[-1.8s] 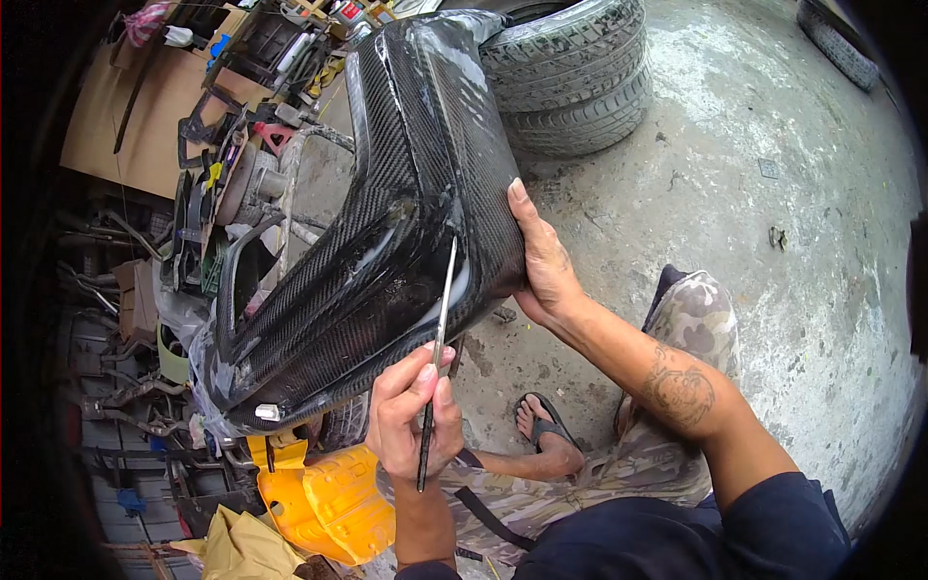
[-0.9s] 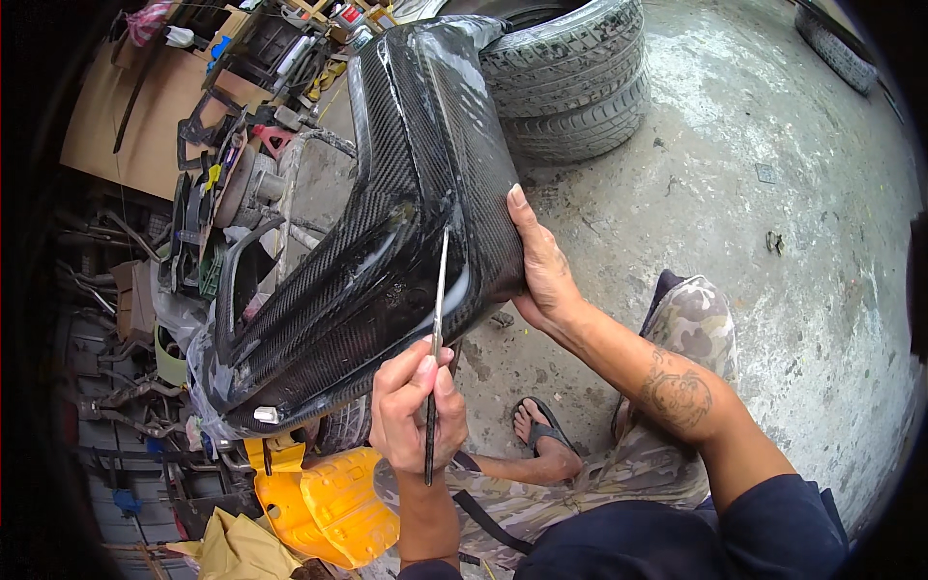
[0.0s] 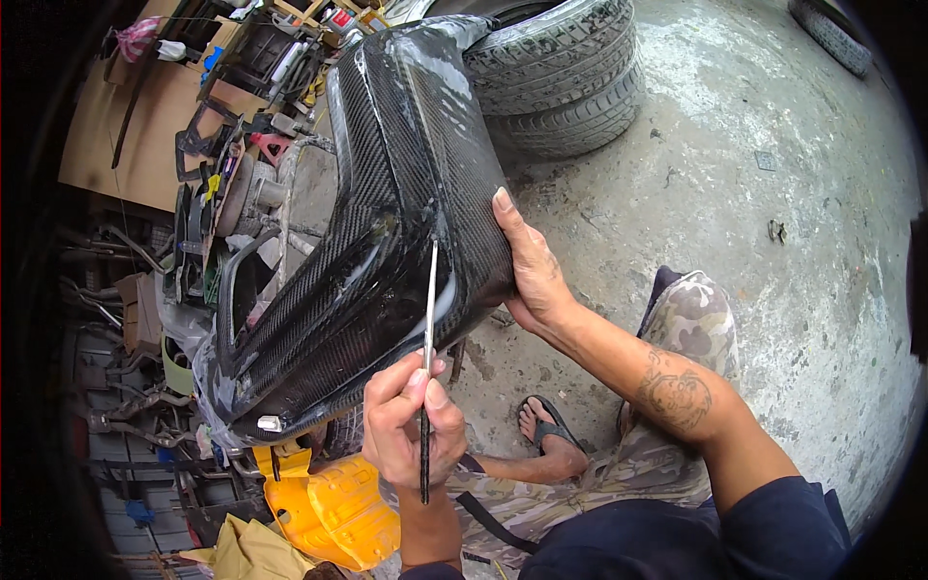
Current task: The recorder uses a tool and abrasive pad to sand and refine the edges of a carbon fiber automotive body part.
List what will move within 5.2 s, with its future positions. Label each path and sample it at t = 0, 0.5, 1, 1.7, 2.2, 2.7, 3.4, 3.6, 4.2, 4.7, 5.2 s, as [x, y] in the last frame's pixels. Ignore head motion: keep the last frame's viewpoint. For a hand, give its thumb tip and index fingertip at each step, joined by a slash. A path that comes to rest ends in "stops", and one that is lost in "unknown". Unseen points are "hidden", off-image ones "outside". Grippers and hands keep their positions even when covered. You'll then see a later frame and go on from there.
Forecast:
thin metal file: [428, 360] [421, 368] [411, 364] [419, 371] [419, 375] [439, 353] [450, 366] stops
left hand: [433, 379]/[419, 377] [425, 395]/[413, 390] [415, 392]/[403, 391] [420, 397]/[406, 395] [425, 401]/[409, 401] [440, 381]/[430, 382] [459, 383]/[447, 389] [456, 385]/[445, 391] [462, 377]/[450, 382] [454, 382]/[441, 386] [452, 380]/[438, 380]
right hand: [505, 189]/[461, 203] [495, 196]/[462, 225] [490, 199]/[462, 237] [492, 201]/[464, 238] [490, 199]/[466, 231] [496, 199]/[458, 220] [500, 193]/[459, 211] stops

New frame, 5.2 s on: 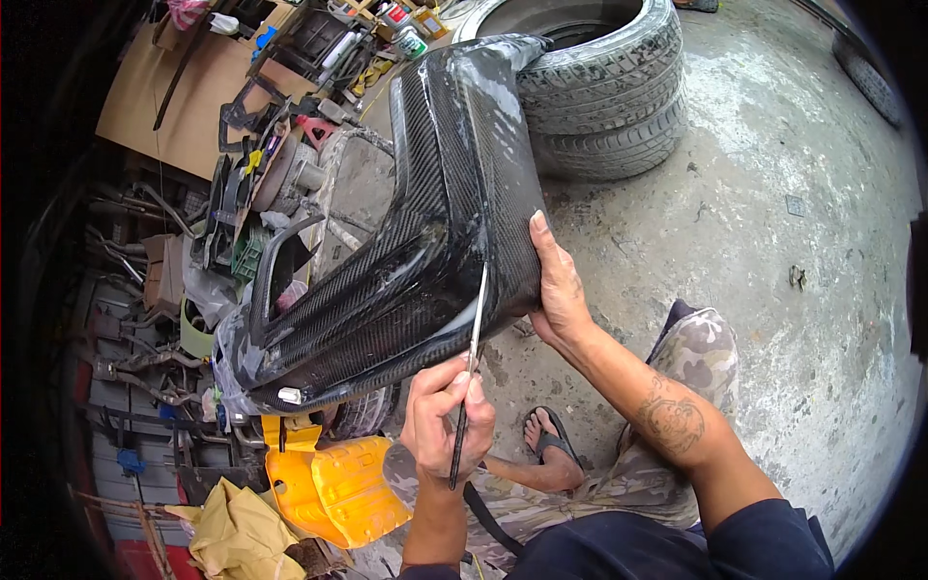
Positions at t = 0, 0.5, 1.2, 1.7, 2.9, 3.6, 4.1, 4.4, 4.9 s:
carbon fiber bumper: [397, 268] [395, 270] [391, 271] [394, 271] [396, 271] [395, 271] [386, 287] stops
thin metal file: [473, 362] [428, 351] [406, 342] [427, 345] [453, 349] [473, 353] [467, 358] [441, 377] [463, 363]
left hand: [473, 377]/[460, 375] [421, 360]/[415, 354] [400, 350]/[394, 346] [417, 354]/[415, 352] [450, 357]/[443, 356] [476, 365]/[469, 366] [472, 370]/[457, 368] [449, 382]/[433, 378] [471, 368]/[458, 365]

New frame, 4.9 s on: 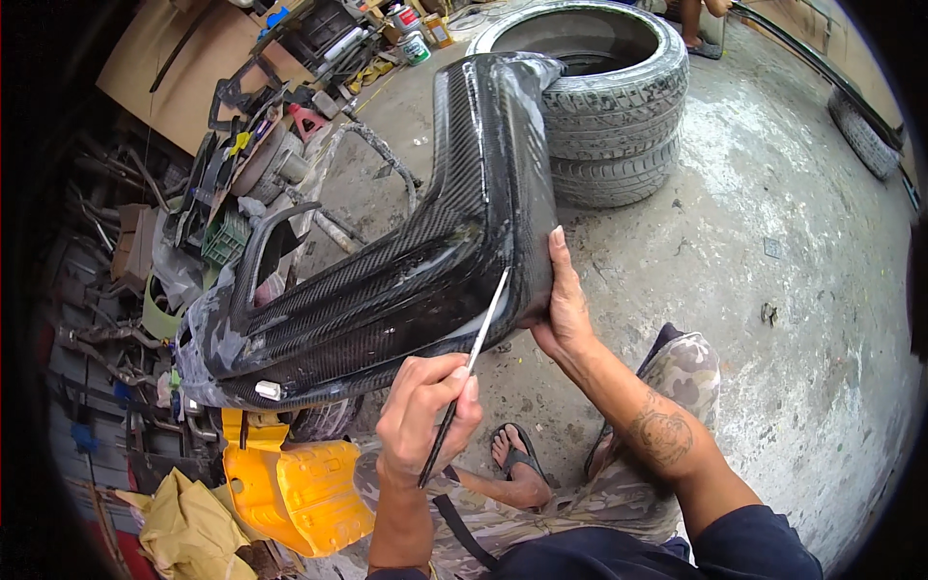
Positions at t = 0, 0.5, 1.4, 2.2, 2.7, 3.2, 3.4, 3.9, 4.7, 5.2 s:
carbon fiber bumper: [389, 286] [390, 279] [362, 301] [365, 302] [365, 306] [362, 304] [361, 301] [380, 284] [384, 273] [378, 271]
thin metal file: [470, 367] [483, 349] [521, 317] [511, 337] [504, 314] [517, 310] [514, 315] [494, 321] [399, 297] [456, 292]
left hand: [475, 373]/[468, 368] [485, 353]/[476, 355] [535, 334]/[526, 325] [508, 372]/[504, 329] [502, 359]/[500, 326] [519, 357]/[516, 325] [514, 352]/[507, 322] [493, 355]/[482, 323] [400, 342]/[389, 310] [443, 339]/[437, 308]
right hand: [562, 225]/[520, 228] [559, 226]/[511, 230] [570, 215]/[522, 222] [587, 213]/[536, 212] [586, 216]/[533, 216] [583, 216]/[534, 212] [584, 214]/[532, 213] [569, 219]/[520, 225] [549, 223]/[502, 228] [547, 223]/[500, 227]

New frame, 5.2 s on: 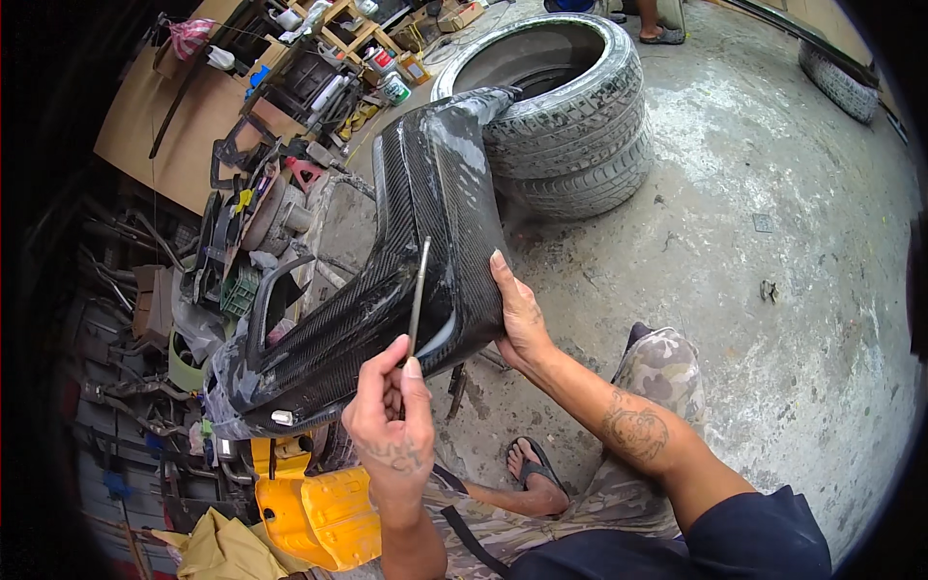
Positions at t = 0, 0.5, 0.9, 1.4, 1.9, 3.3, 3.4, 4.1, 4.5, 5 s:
carbon fiber bumper: [362, 312] [355, 305] [342, 343] [296, 380] [295, 379] [315, 371] [315, 370] hidden hidden hidden
thin metal file: [415, 322] [369, 293] [256, 450] [276, 510] [258, 466] [246, 467] [246, 466] [249, 463] [245, 478] [251, 457]
left hand: [408, 361]/[402, 337] [368, 340]/[365, 322] [269, 482]/[264, 470] [272, 517]/[269, 512] [250, 471]/[249, 470] [235, 472]/[236, 470] [235, 472]/[236, 470] [235, 463]/[236, 469] [239, 473]/[243, 482] [238, 461]/[236, 459]
right hand: [499, 250]/[466, 258] [499, 250]/[466, 260] [527, 238]/[498, 241] [556, 219]/[525, 225] [567, 220]/[539, 212] [591, 233]/[573, 215] [591, 233]/[573, 215] unknown

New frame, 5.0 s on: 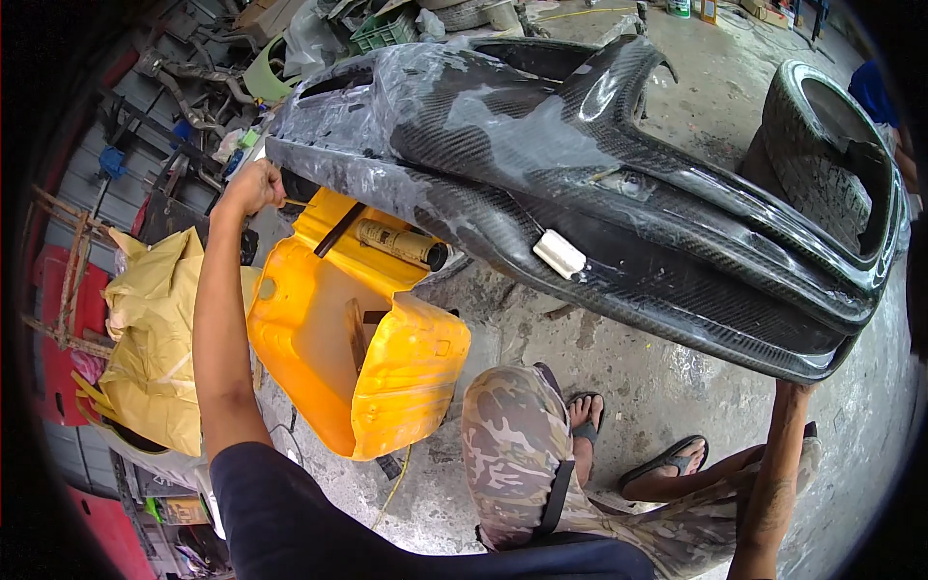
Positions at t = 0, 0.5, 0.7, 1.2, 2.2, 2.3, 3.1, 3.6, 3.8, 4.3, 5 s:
carbon fiber bumper: hidden [596, 193] [615, 196] [599, 233] stops
folded sandpaper piece: hidden hidden hidden [711, 339] [573, 342] [628, 350] [657, 376] [657, 386] [679, 426] [701, 420] [698, 420]
dark flat sanding stick: [339, 229] [339, 229] [339, 229] [339, 229] [339, 229] [339, 229] [328, 197] [553, 338] [677, 414] [683, 431] [678, 430]
left hand: [272, 198]/[270, 194] [277, 185]/[269, 184] [254, 179]/[247, 189] [359, 303]/[357, 307] [520, 328]/[518, 320] [510, 339]/[513, 330] [321, 201]/[315, 192] [413, 393]/[401, 313] [647, 463]/[678, 417] [652, 464]/[687, 434] [646, 453]/[682, 430]

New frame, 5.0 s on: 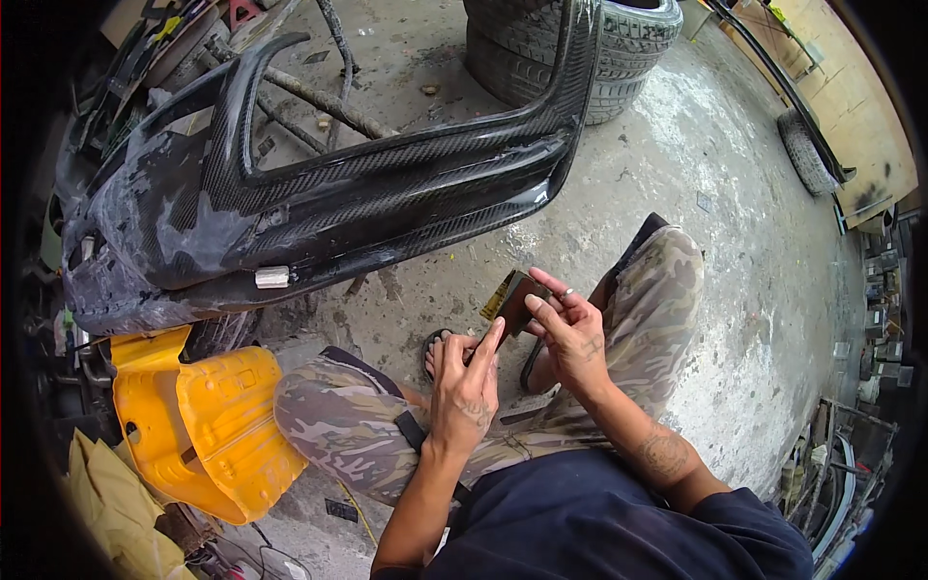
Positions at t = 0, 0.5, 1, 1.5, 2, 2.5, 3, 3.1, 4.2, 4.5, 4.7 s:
carbon fiber bumper: [302, 217] [302, 217] [302, 217] [302, 217] [302, 217] [293, 192] [307, 171] [287, 179] [305, 198] stops
folded sandpaper piece: [512, 299] [514, 302] [500, 319] [511, 338] [468, 333] [160, 440] hidden hidden [541, 253] [545, 251] [508, 263]
dark flat sanding stick: [508, 318] [507, 318] [494, 342] [495, 364] [453, 356] [165, 469] hidden hidden [521, 258] [523, 256] [488, 274]
left hand: [488, 359]/[500, 318] [489, 359]/[498, 317] [500, 353]/[486, 313] [510, 360]/[498, 328] [472, 345]/[458, 327] [177, 453]/[165, 445] [234, 417]/[228, 409] [215, 427]/[209, 419] [535, 264]/[521, 165] [537, 261]/[517, 166] [508, 281]/[494, 208]
right hand: [533, 297]/[529, 270] [527, 297]/[530, 270] [502, 314]/[504, 296] [520, 336]/[505, 305] [608, 177]/[575, 179] [584, 94]/[550, 132] [573, 97]/[550, 129] [565, 102]/[534, 125] [558, 108]/[521, 124] [553, 105]/[527, 128] [550, 102]/[526, 133]

